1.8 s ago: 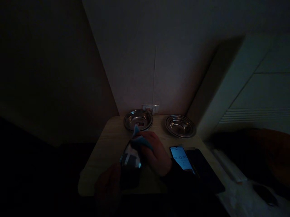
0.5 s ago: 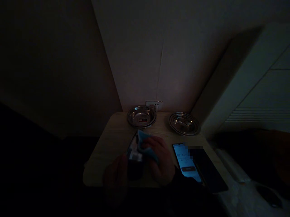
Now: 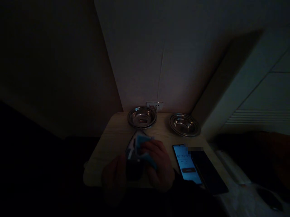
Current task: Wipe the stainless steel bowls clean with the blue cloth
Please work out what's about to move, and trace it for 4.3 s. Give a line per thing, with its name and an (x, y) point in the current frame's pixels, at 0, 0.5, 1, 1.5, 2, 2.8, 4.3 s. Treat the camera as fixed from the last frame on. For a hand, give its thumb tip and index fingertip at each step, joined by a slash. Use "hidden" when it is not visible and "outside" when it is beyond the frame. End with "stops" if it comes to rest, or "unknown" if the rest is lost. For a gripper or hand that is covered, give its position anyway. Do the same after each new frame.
stainless steel bowl: (137, 156) (139, 153) (138, 153) (138, 153) (137, 154) (142, 153) (140, 153)
blue cloth: (145, 149) (159, 148) (152, 146) (147, 146) (159, 152) (158, 145) (149, 140)
left hand: (125, 153)/(129, 166) (122, 152)/(126, 162) (123, 152)/(129, 162) (122, 152)/(129, 160) (117, 155)/(122, 160) (131, 159)/(130, 153) (131, 153)/(136, 157)
right hand: (149, 155)/(140, 148) (162, 133)/(156, 139) (155, 151)/(146, 144) (148, 157)/(140, 147) (162, 136)/(156, 138) (159, 144)/(155, 134) (148, 155)/(141, 146)

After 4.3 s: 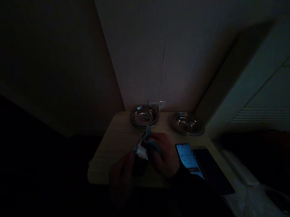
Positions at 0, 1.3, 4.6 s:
blue cloth: (150, 141) (145, 156) (141, 162)
left hand: (132, 154)/(137, 158) (129, 154)/(134, 164) (119, 152)/(125, 155)
right hand: (150, 156)/(142, 147) (142, 163)/(135, 148) (138, 175)/(133, 158)

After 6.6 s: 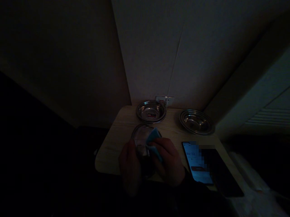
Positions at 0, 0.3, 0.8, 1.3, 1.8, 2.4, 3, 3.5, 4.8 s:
stainless steel bowl: (145, 150) (146, 149) (144, 148) (143, 148) (145, 146) (147, 148) (146, 147) (150, 147) (148, 153)
blue cloth: (154, 143) (155, 140) (151, 154) (150, 154) (162, 150) (157, 149) (152, 150) (158, 137) (157, 133)
left hand: (130, 140)/(137, 147) (130, 140)/(137, 146) (131, 139)/(136, 149) (131, 140)/(136, 148) (127, 139)/(134, 146) (130, 141)/(137, 149) (131, 142)/(137, 151) (138, 147)/(143, 153) (139, 169)/(141, 163)
right hand: (153, 159)/(148, 149) (153, 159)/(148, 150) (151, 163)/(145, 153) (152, 163)/(145, 153) (164, 161)/(157, 155) (156, 161)/(151, 150) (152, 155)/(146, 144) (156, 149)/(149, 141) (156, 152)/(149, 139)

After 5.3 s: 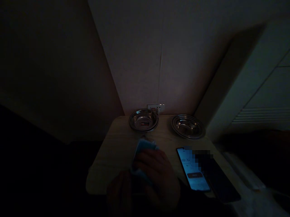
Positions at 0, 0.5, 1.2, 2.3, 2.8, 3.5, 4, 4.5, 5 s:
stainless steel bowl: (142, 165) (145, 164) (135, 164) (138, 159) (138, 160) (134, 154) (137, 159) (141, 161) (143, 160)
blue cloth: (143, 157) (152, 141) (156, 168) (172, 167) (175, 166) (171, 164) (154, 150) (146, 146) (150, 145)
right hand: (142, 174)/(133, 159) (152, 153)/(144, 141) (158, 149)/(151, 148) (180, 145)/(175, 146) (179, 143)/(174, 146) (180, 147)/(175, 146) (155, 153)/(149, 145) (142, 164)/(137, 149) (146, 157)/(140, 145)

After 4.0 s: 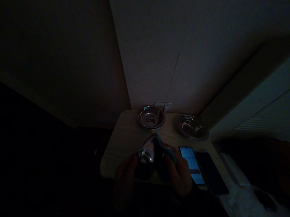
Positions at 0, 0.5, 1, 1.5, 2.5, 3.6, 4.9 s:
stainless steel bowl: (149, 157) (153, 160) stops
blue cloth: (165, 152) (159, 149) (162, 147) (164, 142) (163, 146) (160, 158) (168, 151)
left hand: (136, 156)/(139, 155) (142, 154)/(148, 159) (145, 150)/(149, 157) (144, 150)/(148, 158) (142, 150)/(145, 159) (141, 149)/(145, 161) (138, 150)/(144, 160)
right hand: (166, 155)/(160, 147) (156, 164)/(151, 150) (159, 158)/(153, 146) (162, 151)/(156, 143) (163, 157)/(155, 149) (159, 171)/(152, 158) (167, 143)/(160, 141)

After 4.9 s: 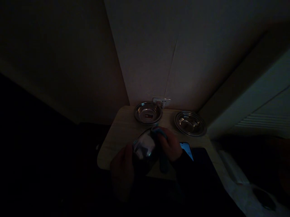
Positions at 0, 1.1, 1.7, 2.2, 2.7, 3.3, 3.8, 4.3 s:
stainless steel bowl: (145, 151) (144, 149) (145, 146) (146, 144) (148, 144) (147, 144) (145, 146) (147, 147)
blue cloth: (160, 145) (159, 140) (152, 135) (150, 149) (156, 133) (151, 141) (156, 135) (164, 144)
left hand: (129, 143)/(136, 152) (129, 142)/(138, 140) unknown
right hand: (159, 137)/(153, 135) (160, 152)/(154, 143) (149, 153)/(144, 141) (149, 155)/(144, 143) (152, 150)/(147, 140) (148, 156)/(143, 144) (158, 137)/(153, 129) (165, 142)/(160, 134)

